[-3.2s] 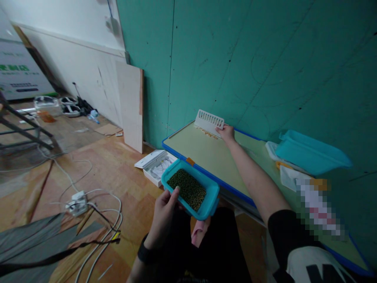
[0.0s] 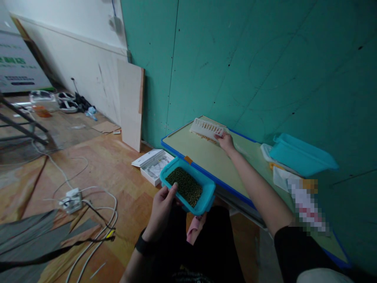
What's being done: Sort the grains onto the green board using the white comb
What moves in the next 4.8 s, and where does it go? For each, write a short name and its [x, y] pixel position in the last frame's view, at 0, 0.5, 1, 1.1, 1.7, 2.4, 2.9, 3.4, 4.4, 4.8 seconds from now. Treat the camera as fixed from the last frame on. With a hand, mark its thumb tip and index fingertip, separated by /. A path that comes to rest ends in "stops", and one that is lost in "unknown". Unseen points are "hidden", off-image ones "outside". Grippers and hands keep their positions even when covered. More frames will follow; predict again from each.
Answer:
white slotted plastic comb: hidden [206, 137] [209, 124] [205, 123] [203, 131] [218, 132] [248, 166] [214, 156] [244, 159] [241, 158]

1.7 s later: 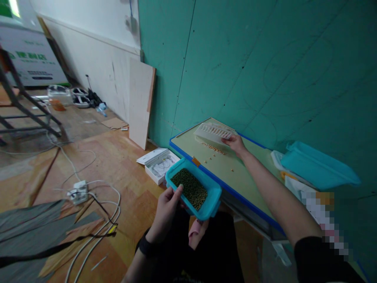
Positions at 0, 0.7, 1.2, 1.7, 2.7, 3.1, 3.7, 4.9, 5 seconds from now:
white slotted plastic comb: [213, 134] [229, 135] [260, 174] [224, 160] [255, 165] [252, 164] [252, 162] [246, 162] [246, 162]
right hand: [218, 139]/[220, 136] [236, 145]/[236, 142] [268, 188]/[266, 190] [233, 174]/[231, 175] [264, 177]/[263, 177] [262, 176]/[260, 176] [260, 174]/[258, 173] [254, 173]/[252, 173] [254, 173]/[252, 173]

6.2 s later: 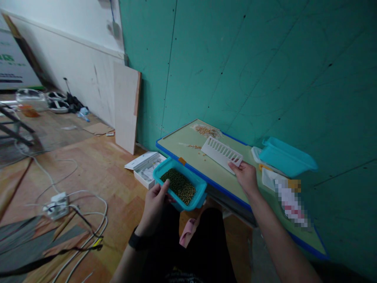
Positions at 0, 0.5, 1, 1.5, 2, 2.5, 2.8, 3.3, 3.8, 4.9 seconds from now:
white slotted plastic comb: [221, 155] [216, 157] [202, 167] [223, 147] [220, 147] [218, 149] [219, 147] [217, 148] [215, 149] [212, 150]
right hand: [229, 162]/[228, 161] [224, 164]/[223, 162] [212, 176]/[209, 174] [227, 153]/[228, 153] [225, 154]/[227, 155] [223, 156]/[226, 156] [224, 155]/[226, 155] [223, 155]/[225, 155] [222, 156]/[223, 155] [221, 158]/[221, 158]

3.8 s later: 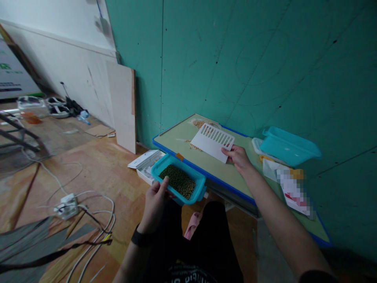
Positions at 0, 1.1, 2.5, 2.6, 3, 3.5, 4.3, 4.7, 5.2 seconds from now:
white slotted plastic comb: [213, 142] [209, 144] [221, 150] [231, 155] [228, 165] [221, 157] [214, 155] [209, 154] [207, 157]
right hand: [219, 149]/[221, 148] [218, 151]/[219, 151] [229, 159]/[231, 157] [237, 165]/[238, 162] [234, 177]/[233, 176] [227, 167]/[227, 166] [220, 164]/[220, 163] [217, 162]/[217, 162] [215, 165]/[215, 165]

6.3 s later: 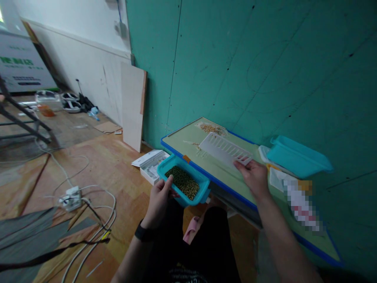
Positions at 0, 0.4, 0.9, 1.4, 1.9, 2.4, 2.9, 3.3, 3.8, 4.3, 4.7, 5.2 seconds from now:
white slotted plastic comb: [226, 152] [226, 143] [226, 147] [220, 147] [217, 147] [215, 148] [213, 149] [211, 150] [211, 150] [212, 150] [237, 164] [225, 165]
right hand: [232, 161]/[233, 159] [233, 148]/[234, 149] [233, 153]/[235, 154] [227, 153]/[229, 152] [225, 154]/[227, 153] [223, 155]/[225, 154] [222, 156]/[223, 155] [221, 157]/[222, 156] [221, 158]/[222, 156] [223, 158]/[223, 156] [244, 174]/[245, 171] [232, 177]/[231, 175]

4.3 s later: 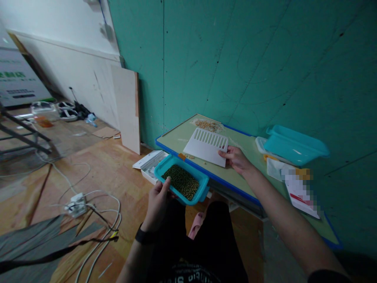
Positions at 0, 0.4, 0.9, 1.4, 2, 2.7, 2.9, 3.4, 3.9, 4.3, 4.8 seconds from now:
white slotted plastic comb: [206, 146] [232, 158] [220, 160] [215, 161] [206, 156] [180, 155] [181, 156] [192, 152] [207, 152] [220, 151] [218, 151]
right hand: [217, 153]/[218, 151] [239, 167]/[241, 164] [226, 171]/[226, 169] [222, 172]/[223, 168] [214, 165]/[215, 164] [200, 171]/[188, 158] [202, 171]/[188, 159] [211, 168]/[199, 158] [225, 167]/[215, 157] [229, 163]/[228, 158] [222, 160]/[222, 162]

